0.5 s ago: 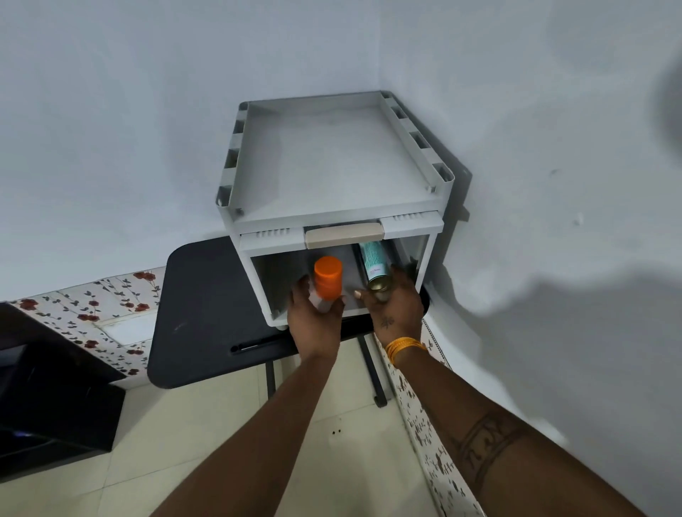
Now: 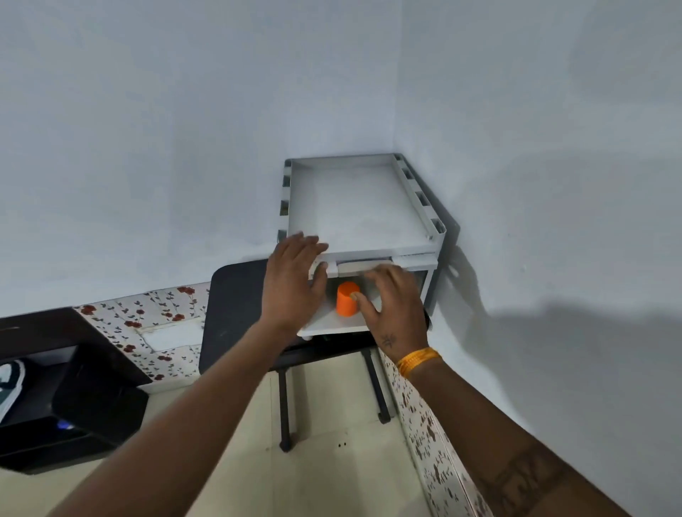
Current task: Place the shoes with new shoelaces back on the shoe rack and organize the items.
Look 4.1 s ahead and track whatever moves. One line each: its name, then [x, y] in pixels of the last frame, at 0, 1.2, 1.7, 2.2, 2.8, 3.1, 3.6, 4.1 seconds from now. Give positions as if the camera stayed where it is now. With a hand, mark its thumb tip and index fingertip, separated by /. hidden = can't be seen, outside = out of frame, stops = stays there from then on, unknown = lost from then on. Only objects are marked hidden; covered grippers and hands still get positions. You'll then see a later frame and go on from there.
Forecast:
white plastic storage box with ribbed flip door: [357, 240] [358, 247] [361, 254] [357, 244] stops
left hand: [317, 266]/[319, 250] [310, 254]/[313, 249] [305, 259]/[310, 258] [326, 273]/[314, 244] [335, 328]/[321, 322] [333, 326]/[319, 320] [321, 324]/[300, 316] [321, 322]/[296, 298]
right hand: [359, 294]/[368, 279] [369, 345]/[364, 326] [370, 377]/[363, 366] [360, 364]/[358, 334] [380, 329]/[395, 321] [386, 323]/[398, 316] [401, 331]/[415, 311] [390, 325]/[395, 317]

